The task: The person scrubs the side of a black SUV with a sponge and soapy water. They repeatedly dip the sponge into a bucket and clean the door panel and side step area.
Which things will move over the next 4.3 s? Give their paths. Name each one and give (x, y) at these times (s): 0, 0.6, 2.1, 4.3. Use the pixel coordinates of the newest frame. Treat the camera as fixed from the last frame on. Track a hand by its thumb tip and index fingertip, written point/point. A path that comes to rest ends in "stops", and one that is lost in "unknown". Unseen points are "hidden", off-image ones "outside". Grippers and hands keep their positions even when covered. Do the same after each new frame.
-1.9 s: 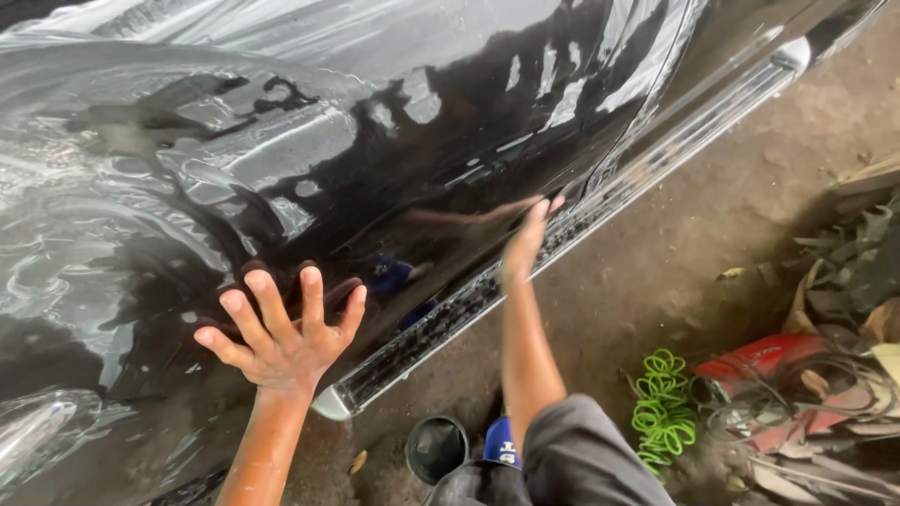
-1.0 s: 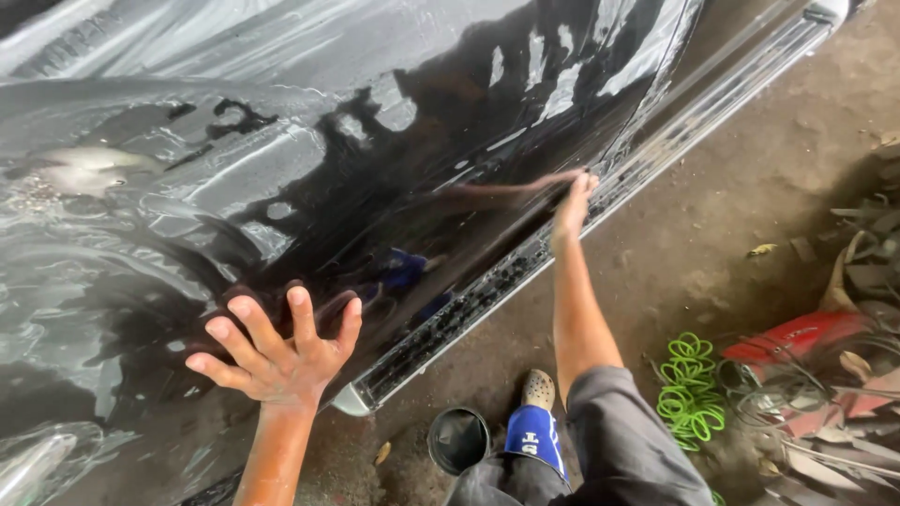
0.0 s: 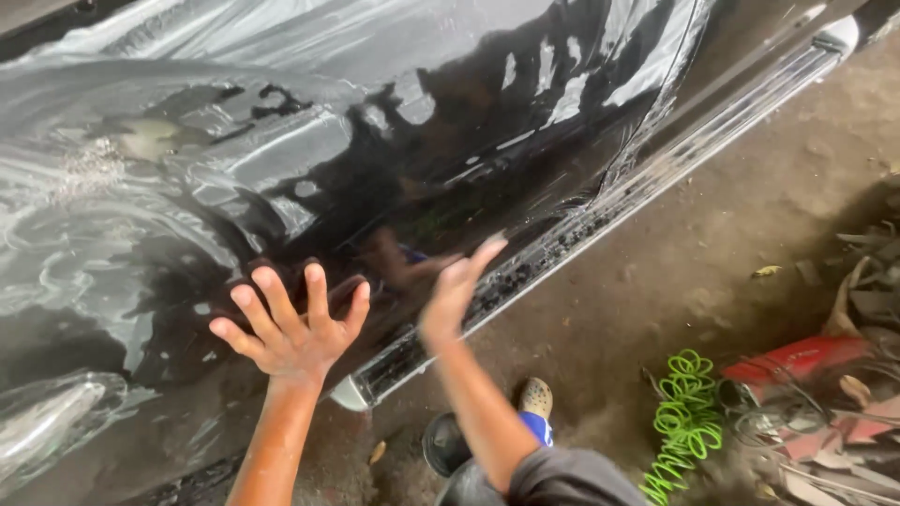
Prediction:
thin grey-green sponge pad: hidden hidden (461, 262) (528, 348)
left hand: (354, 292)/(308, 265) (353, 291)/(308, 269) (366, 323)/(331, 315) (610, 175)/(608, 136)
right hand: (483, 248)/(516, 230) (449, 257)/(498, 233) (461, 281)/(480, 241) (527, 351)/(522, 345)

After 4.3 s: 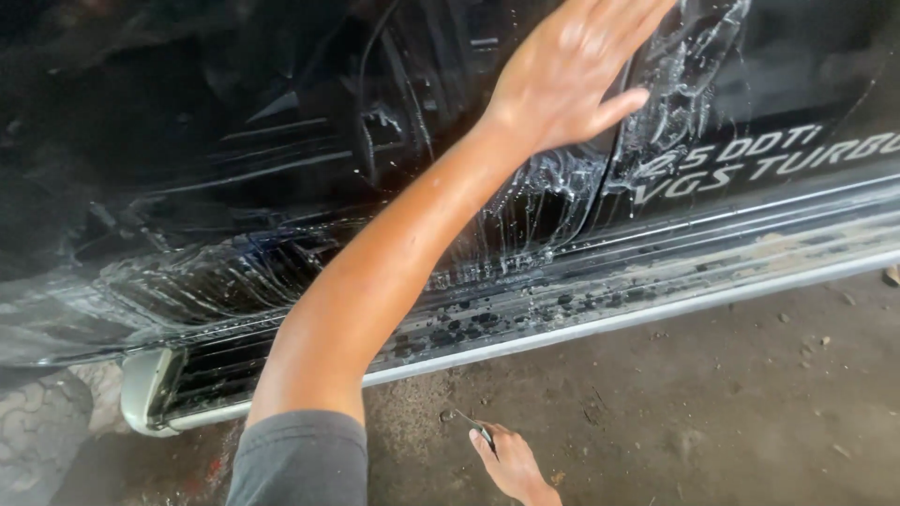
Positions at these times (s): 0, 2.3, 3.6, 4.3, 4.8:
right hand: (474, 434)/(477, 425) (469, 423)/(471, 428) (484, 428)/(490, 425) outside unknown

